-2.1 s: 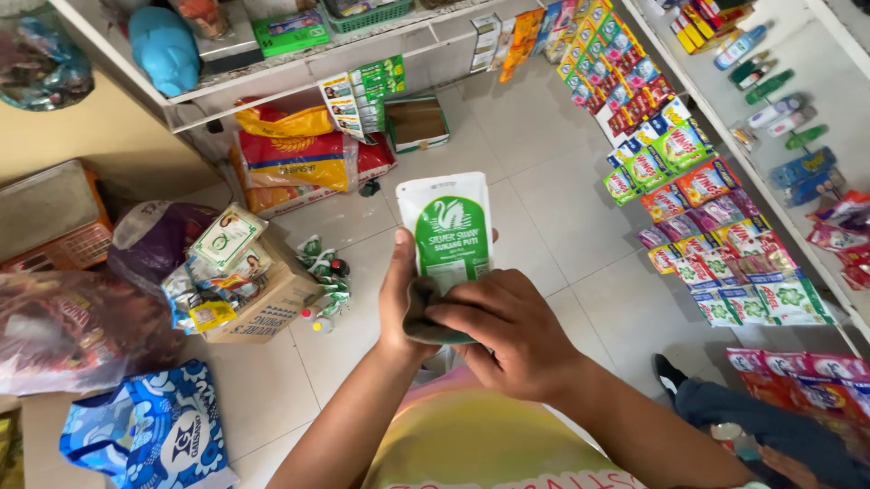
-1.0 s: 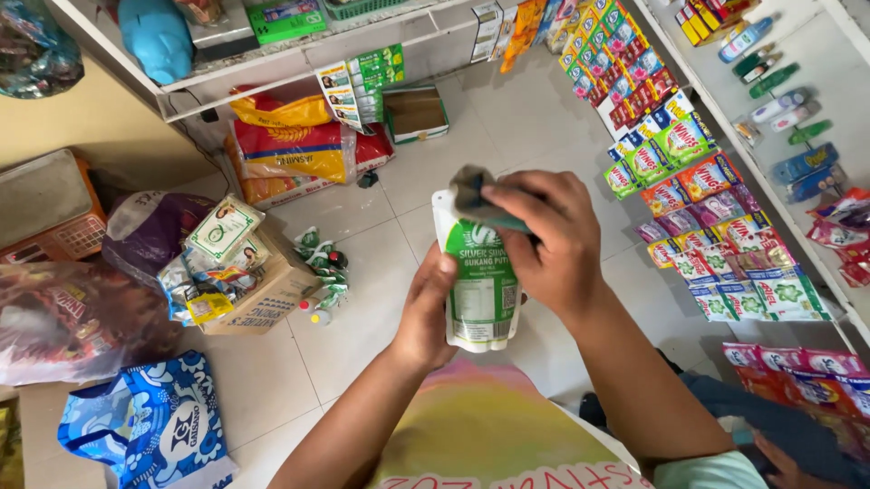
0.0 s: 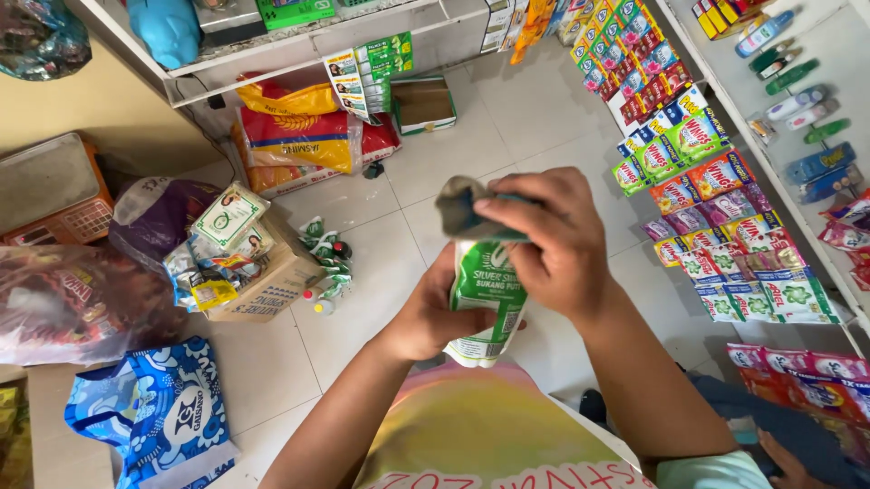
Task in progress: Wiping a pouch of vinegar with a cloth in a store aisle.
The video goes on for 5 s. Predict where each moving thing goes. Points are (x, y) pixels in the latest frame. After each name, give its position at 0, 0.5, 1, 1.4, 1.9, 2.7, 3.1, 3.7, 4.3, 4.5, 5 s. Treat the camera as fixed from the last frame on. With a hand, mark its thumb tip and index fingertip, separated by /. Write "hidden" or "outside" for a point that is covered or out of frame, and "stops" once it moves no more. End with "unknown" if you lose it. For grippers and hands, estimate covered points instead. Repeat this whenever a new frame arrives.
green and white vinegar pouch: (487, 283) (420, 215) (414, 204) (404, 198) (400, 193) (453, 208) (455, 222) (510, 270) (497, 264) (491, 261) (447, 260)
dark gray-green cloth: (476, 212) (494, 250) (462, 271) (453, 273) (464, 273) (528, 245) (498, 266) (510, 232) (468, 343) (474, 317) (438, 323)
left hand: (491, 318)/(507, 244) (426, 220)/(419, 171) (384, 189)/(417, 159) (402, 194)/(401, 164) (409, 194)/(396, 160) (461, 219)/(439, 181) (460, 222)/(437, 191) (467, 234)/(537, 241) (446, 216)/(535, 214) (443, 226)/(516, 218) (384, 231)/(471, 206)
right hand: (511, 230)/(485, 204) (483, 269)/(505, 225) (460, 295)/(460, 257) (463, 295)/(449, 261) (465, 297)/(450, 262) (497, 270)/(507, 218) (488, 282)/(499, 254) (499, 254)/(521, 214) (472, 391)/(460, 326) (467, 345)/(468, 307) (438, 349)/(432, 313)

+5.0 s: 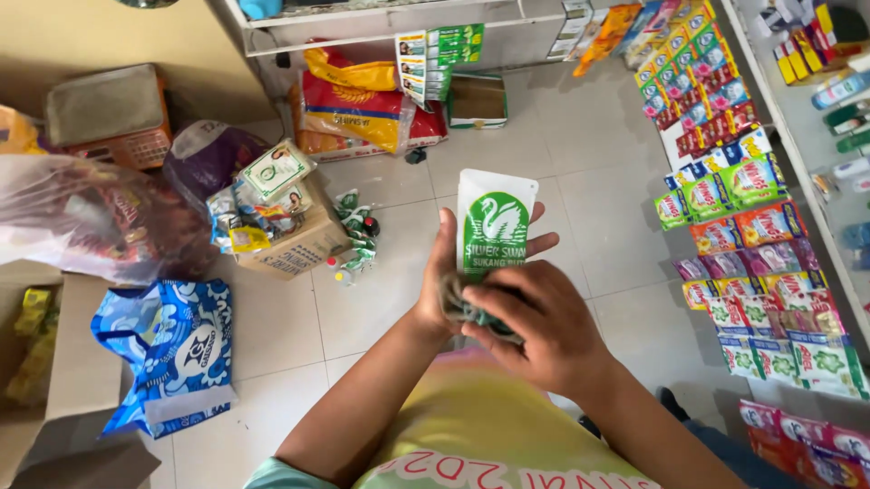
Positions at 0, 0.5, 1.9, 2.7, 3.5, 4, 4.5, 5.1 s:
green and white vinegar pouch: (493, 247) (504, 280) (578, 273) (529, 296) (520, 285) (548, 302) (527, 285) (526, 284)
dark gray-green cloth: (476, 306) (510, 216) (589, 312) (548, 291) (544, 262) (582, 264) (541, 295) (544, 286)
left hand: (438, 205)/(527, 198) (459, 237)/(530, 235) (555, 244)/(622, 229) (498, 263)/(555, 267) (492, 255)/(545, 253) (535, 276)/(559, 259) (508, 256)/(532, 253) (505, 252)/(529, 250)
right hand: (470, 332)/(473, 294) (506, 227)/(521, 193) (573, 337)/(597, 305) (555, 301)/(561, 272) (542, 283)/(556, 255) (578, 276)/(595, 246) (543, 313)/(548, 284) (541, 303)/(548, 276)

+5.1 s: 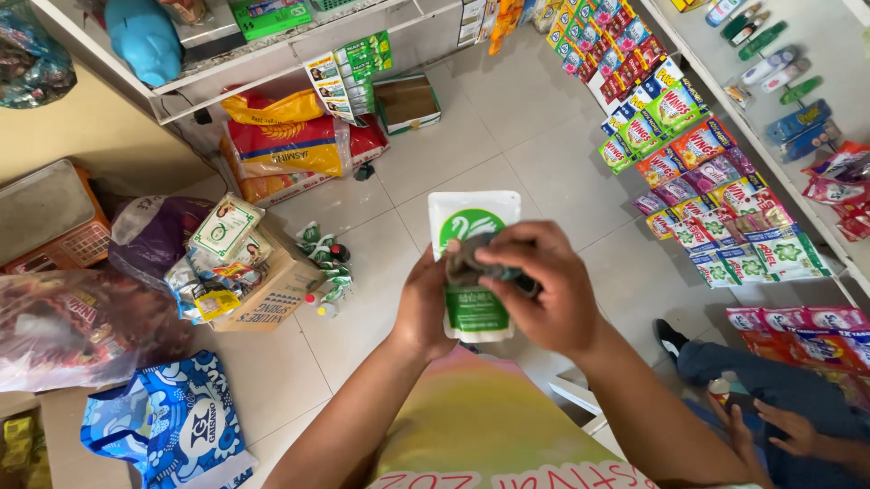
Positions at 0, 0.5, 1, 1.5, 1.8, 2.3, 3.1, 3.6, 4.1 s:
green and white vinegar pouch: (476, 265) (446, 250) (487, 283) (443, 249) (474, 278) (443, 248) (462, 263) (479, 281) (463, 263)
dark gray-green cloth: (484, 262) (480, 294) (514, 223) (479, 269) (508, 222) (469, 277) (465, 274) (492, 235) (459, 275)
left hand: (447, 241)/(470, 232) (420, 231)/(450, 223) (468, 260)/(491, 247) (414, 227)/(444, 223) (452, 255)/(471, 240) (417, 228)/(438, 216) (418, 232)/(471, 236) (449, 249)/(485, 245) (417, 230)/(479, 228)
right hand: (488, 279)/(484, 252) (476, 312)/(477, 281) (509, 238)/(517, 212) (477, 298)/(481, 270) (502, 244)/(513, 220) (468, 307)/(470, 278) (474, 314)/(467, 295) (497, 269)/(493, 243) (479, 307)/(462, 298)

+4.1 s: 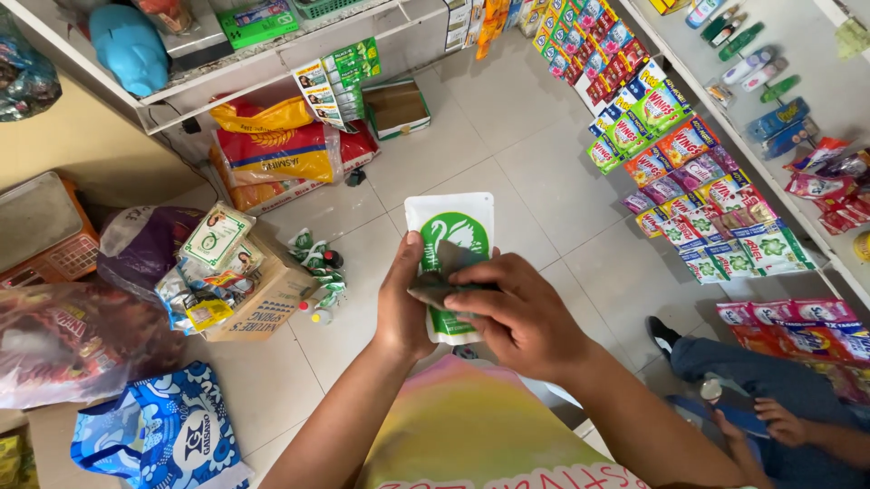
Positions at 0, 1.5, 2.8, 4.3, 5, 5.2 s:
green and white vinegar pouch: (454, 266) (466, 279) (486, 296) (485, 292) (463, 271) (466, 274)
dark gray-green cloth: (450, 278) (491, 252) (471, 231) (474, 232) (436, 317) (435, 338)
left hand: (407, 234)/(469, 231) (433, 243)/(472, 234) (452, 259)/(490, 251) (427, 249)/(488, 245) (383, 230)/(451, 205) (384, 230)/(452, 202)
right hand: (470, 309)/(452, 301) (491, 279)/(498, 237) (487, 246)/(486, 214) (487, 247)/(486, 218) (459, 338)/(445, 310) (459, 356)/(444, 333)

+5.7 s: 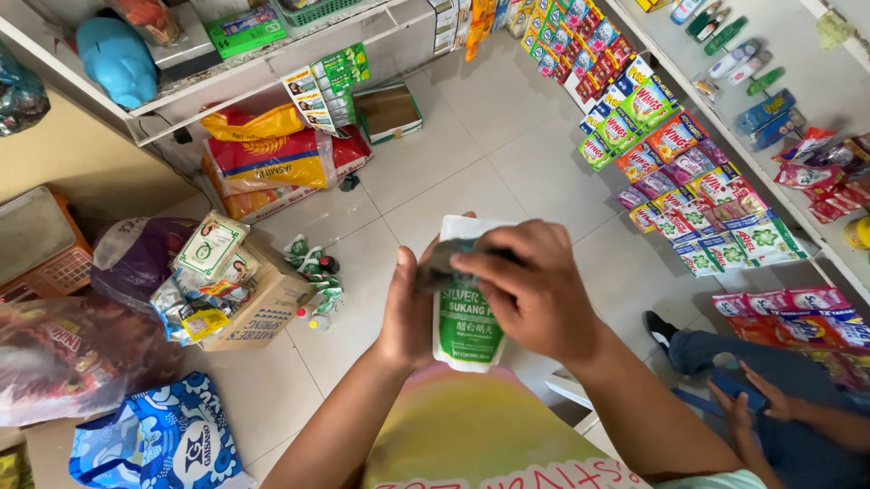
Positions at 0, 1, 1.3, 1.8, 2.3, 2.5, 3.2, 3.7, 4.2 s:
green and white vinegar pouch: (473, 292) (458, 279) (477, 301) (466, 287) (456, 273) (477, 303) (448, 268) (478, 292) (493, 293)
dark gray-green cloth: (454, 264) (434, 304) (458, 247) (444, 263) (432, 324) (462, 251) (437, 329) (450, 256) (490, 236)
left hand: (392, 246)/(468, 218) (378, 245)/(443, 211) (407, 255)/(476, 239) (399, 249)/(461, 230) (362, 234)/(445, 208) (398, 251)/(478, 235) (361, 238)/(433, 203) (398, 247)/(479, 235) (440, 265)/(485, 245)
right hand: (480, 279)/(459, 261) (455, 334)/(439, 303) (485, 266)/(469, 240) (470, 290)/(455, 263) (459, 339)/(437, 326) (492, 273)/(471, 247) (461, 357)/(438, 350) (477, 276)/(461, 249) (496, 251)/(499, 220)

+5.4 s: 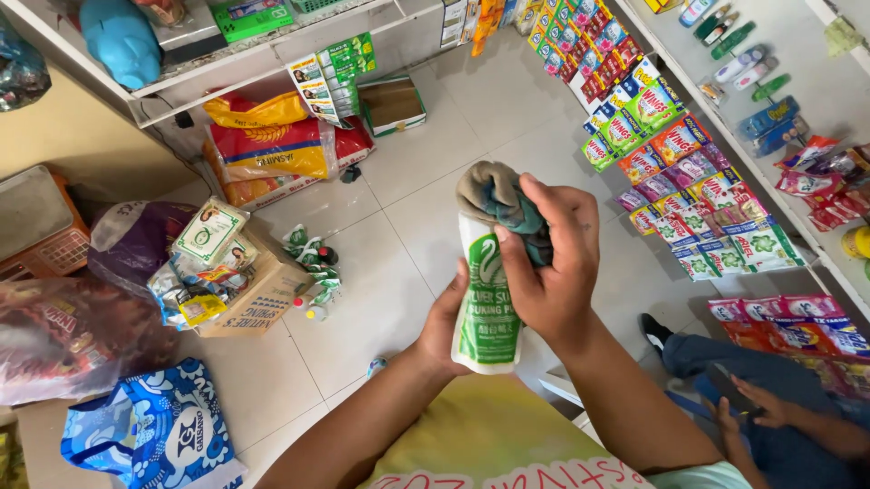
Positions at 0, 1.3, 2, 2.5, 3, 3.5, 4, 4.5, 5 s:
green and white vinegar pouch: (489, 288) (469, 289) (469, 284) (465, 284) (474, 292) (474, 301) (472, 280) (468, 286) (464, 279)
dark gray-green cloth: (504, 206) (462, 248) (480, 247) (477, 260) (501, 211) (477, 239) (492, 257) (456, 266) (466, 255)
left hand: (470, 272)/(502, 243) (434, 250)/(485, 250) (405, 258)/(485, 241) (451, 309)/(483, 244) (457, 327)/(494, 245) (455, 330)/(499, 270) (431, 267)/(486, 248) (417, 255)/(489, 253) (410, 250)/(481, 243)
right hand: (503, 228)/(526, 183) (463, 264)/(457, 244) (481, 262)/(481, 237) (475, 273)/(475, 246) (490, 222)/(500, 199) (475, 250)/(480, 220) (486, 271)/(495, 240) (456, 277)/(462, 249) (450, 284)/(490, 213)

